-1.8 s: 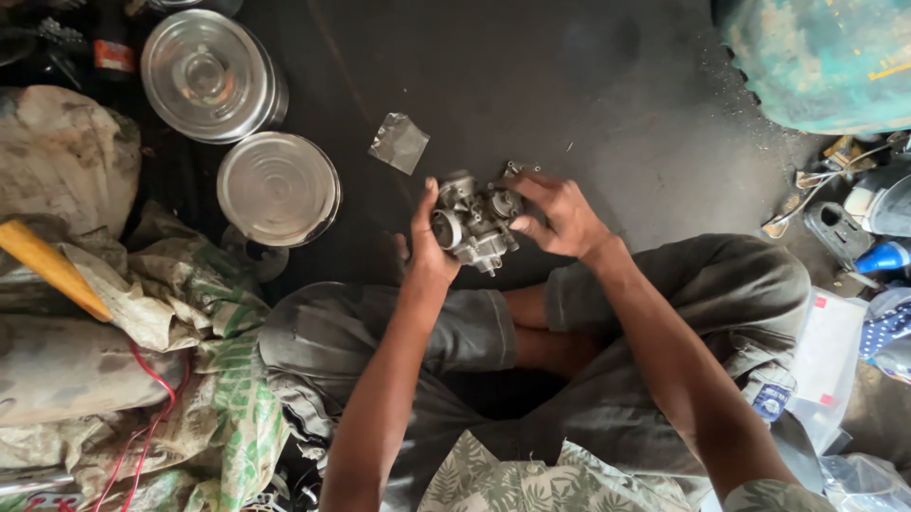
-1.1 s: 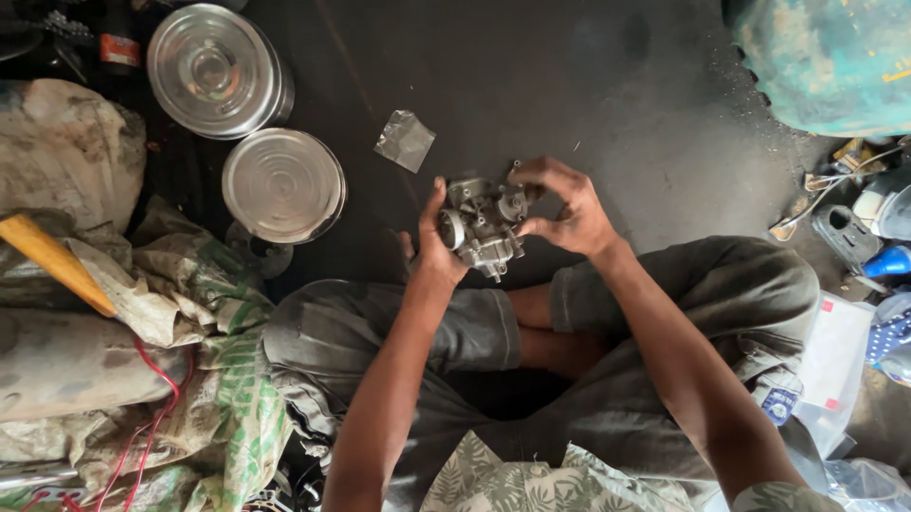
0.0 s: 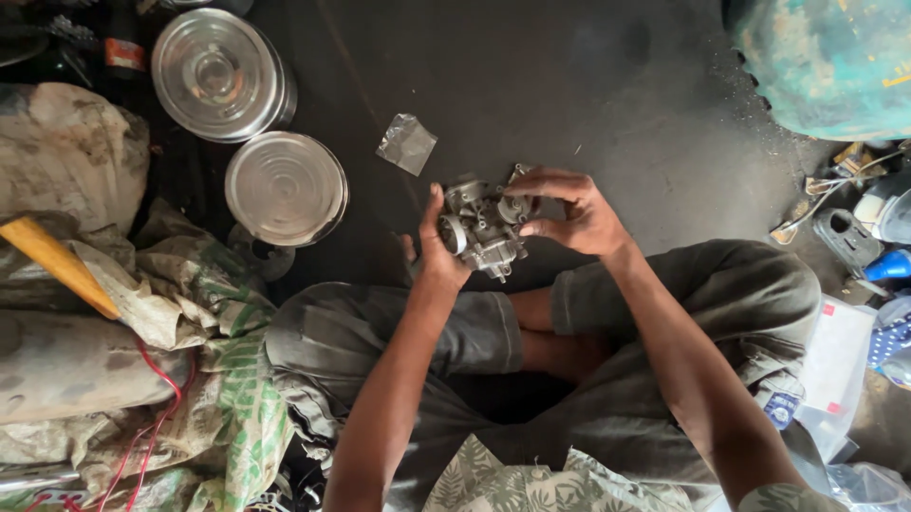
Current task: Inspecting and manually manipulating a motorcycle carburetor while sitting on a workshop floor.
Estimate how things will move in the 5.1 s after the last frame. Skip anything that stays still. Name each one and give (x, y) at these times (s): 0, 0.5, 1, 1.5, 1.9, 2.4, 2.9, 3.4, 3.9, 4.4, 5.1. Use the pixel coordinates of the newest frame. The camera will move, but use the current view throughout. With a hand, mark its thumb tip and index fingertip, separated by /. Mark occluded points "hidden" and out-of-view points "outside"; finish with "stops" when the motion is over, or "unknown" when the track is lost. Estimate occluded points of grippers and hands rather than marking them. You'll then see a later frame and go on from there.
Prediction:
grey metal motorcycle carburetor: (484, 228) (485, 225) (486, 225) (485, 234) (487, 226) (486, 225) (480, 222) (498, 213) (477, 202) (488, 211) (478, 206)
left hand: (430, 190)/(476, 184) (431, 195)/(464, 187) (433, 198)/(464, 186) (434, 194)/(479, 194) (428, 199)/(459, 186) (429, 200)/(460, 185) (419, 197)/(452, 184) (478, 250)/(458, 162) (447, 204)/(444, 159) (469, 219)/(458, 167) (451, 202)/(451, 165)
right hand: (518, 237)/(509, 193) (510, 236)/(528, 202) (509, 233)/(529, 200) (521, 250)/(507, 203) (511, 227)/(525, 208) (508, 223)/(529, 208) (519, 225)/(517, 201) (516, 216)/(523, 174) (504, 242)/(513, 193) (522, 232)/(532, 215) (501, 237)/(518, 198)

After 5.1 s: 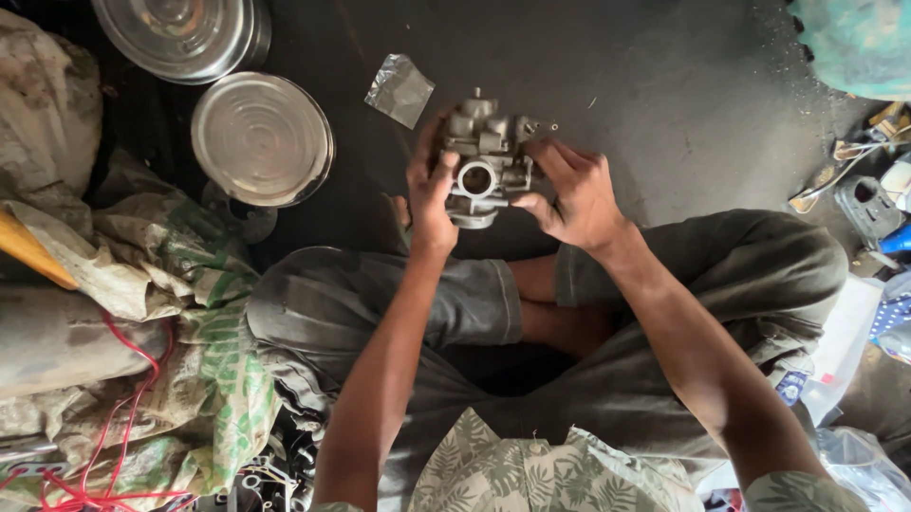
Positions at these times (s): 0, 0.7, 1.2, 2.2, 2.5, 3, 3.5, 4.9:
grey metal motorcycle carburetor: (483, 162) (499, 172) stops
left hand: (452, 157)/(452, 113) (476, 166)/(476, 119) (491, 172)/(483, 117) (466, 153)/(481, 130) (479, 156)/(473, 118) (476, 166)/(481, 127) (478, 168)/(475, 117) (482, 164)/(474, 119)
right hand: (508, 199)/(527, 154) (516, 221)/(550, 176) (542, 194)/(547, 190) (513, 205)/(559, 185) (536, 169)/(549, 191) (521, 213)/(558, 189) (542, 178)/(539, 195) (542, 177)/(537, 201)

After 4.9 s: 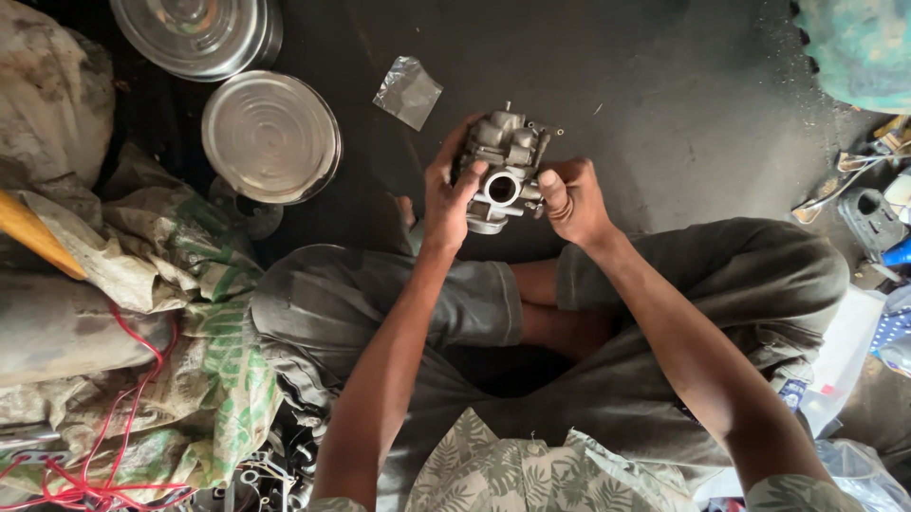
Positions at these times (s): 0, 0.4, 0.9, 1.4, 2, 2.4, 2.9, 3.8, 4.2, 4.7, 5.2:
grey metal motorcycle carburetor: (503, 171) (507, 169) (509, 168) (507, 167) (504, 168) (515, 174) (515, 175) (510, 186) (518, 188) (522, 198) (517, 185)
left hand: (486, 164)/(478, 119) (491, 163)/(486, 117) (492, 161)/(487, 117) (488, 157)/(483, 113) (468, 150)/(481, 122) (488, 163)/(495, 121) (512, 170)/(494, 139) (501, 169)/(497, 160) (510, 171)/(501, 160) stops
right hand: (546, 178)/(540, 202) (546, 194)/(562, 187) (550, 191)/(555, 188) (544, 190)/(562, 182) (519, 205)/(550, 161) (530, 186)/(565, 174) (521, 183)/(557, 162) (530, 155)/(544, 187) (524, 158)/(552, 177) (526, 161)/(556, 182) (540, 150)/(556, 185)

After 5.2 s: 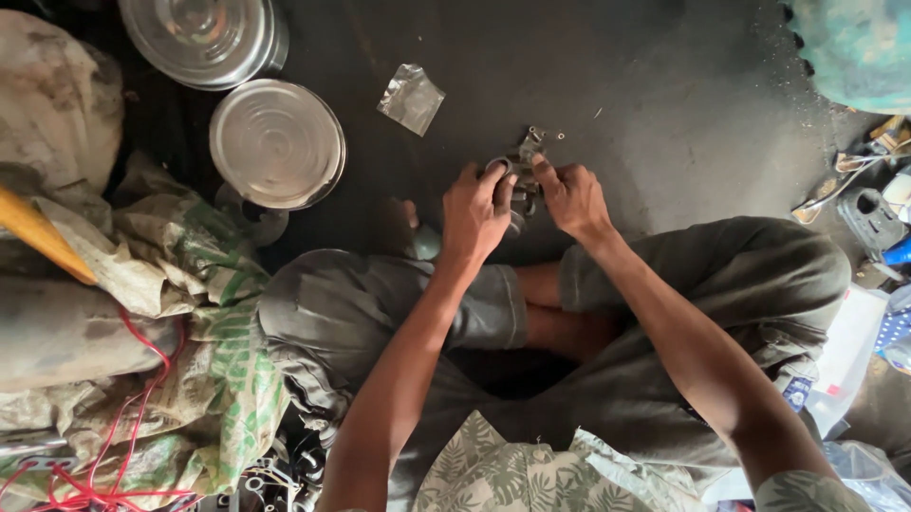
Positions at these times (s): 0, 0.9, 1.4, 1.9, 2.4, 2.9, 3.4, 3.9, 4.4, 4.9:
grey metal motorcycle carburetor: (517, 192) (512, 200) (509, 196) (508, 189) (510, 190) (511, 195) (509, 219) (508, 220) (509, 168) (506, 154)
left hand: (512, 175)/(505, 166) (504, 177)/(497, 170) (498, 169)/(488, 168) (493, 167)/(487, 162) (494, 168)/(491, 161) (494, 169)/(491, 164) (507, 181)/(501, 188) (506, 179)/(500, 192) (496, 163)/(488, 173) (504, 173)/(497, 162)
right hand: (539, 159)/(556, 192) (526, 201)/(521, 158) (526, 195)/(526, 154) (520, 189)/(524, 153) (517, 191)/(530, 160) (513, 187)/(524, 155) (517, 204)/(525, 178) (517, 207)/(522, 179) (531, 188)/(525, 149) (532, 183)/(534, 147)

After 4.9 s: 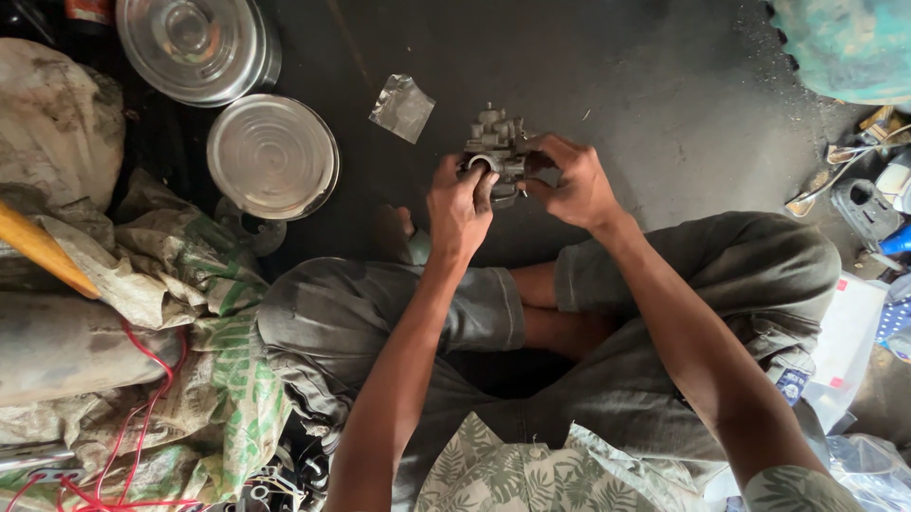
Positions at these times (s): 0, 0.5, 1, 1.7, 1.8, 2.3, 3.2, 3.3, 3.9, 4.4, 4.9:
grey metal motorcycle carburetor: (495, 158) (501, 155) (506, 148) (502, 166) (499, 175) (493, 185) stops
left hand: (495, 176)/(487, 166) (502, 174)/(484, 165) (501, 181)/(477, 143) (472, 178)/(466, 163) (467, 177)/(462, 165) (461, 177)/(451, 174) (464, 182)/(451, 178) (463, 176)/(449, 182) (460, 181)/(447, 183) (453, 177)/(444, 183) (463, 180)/(445, 182)
right hand: (522, 185)/(521, 150) (529, 177)/(532, 134) (537, 175)/(540, 136) (533, 179)/(534, 140) (527, 181)/(532, 158) (523, 180)/(528, 158) (527, 160)/(533, 164) (521, 163)/(534, 158) (527, 159)/(531, 154) (526, 165)/(536, 153) (530, 159)/(532, 164)

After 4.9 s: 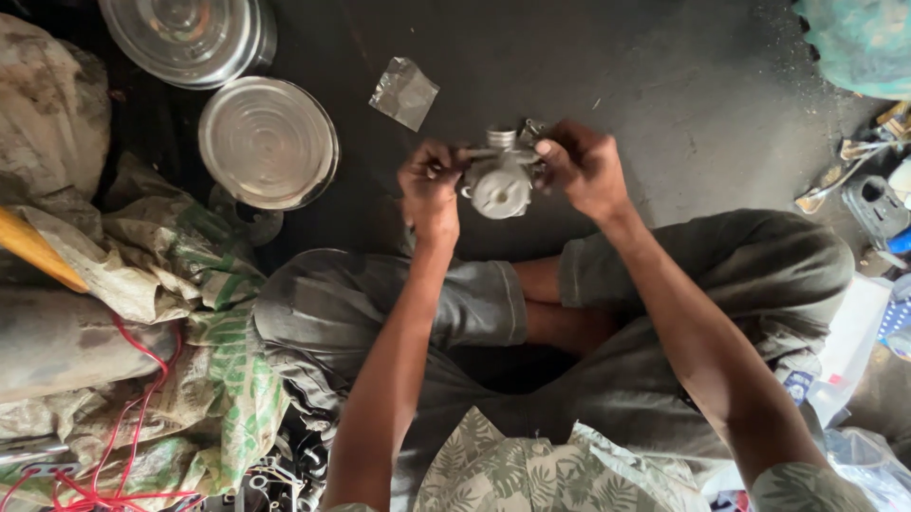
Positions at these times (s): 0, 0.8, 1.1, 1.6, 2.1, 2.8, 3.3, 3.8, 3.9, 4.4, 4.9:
left hand: (466, 164)/(448, 167) (463, 165)/(450, 169) (442, 140)/(453, 124) (450, 151)/(466, 122) (424, 161)/(459, 124) (467, 150)/(463, 123) stops
right hand: (538, 145)/(540, 149) (539, 140)/(538, 157) (523, 170)/(541, 142) (537, 164)/(536, 174) (525, 179)/(532, 162) (534, 161)/(528, 168) (535, 161)/(530, 172) (533, 179)/(534, 165) (529, 186)/(534, 161) (536, 163)/(533, 170) (537, 167)/(535, 169)

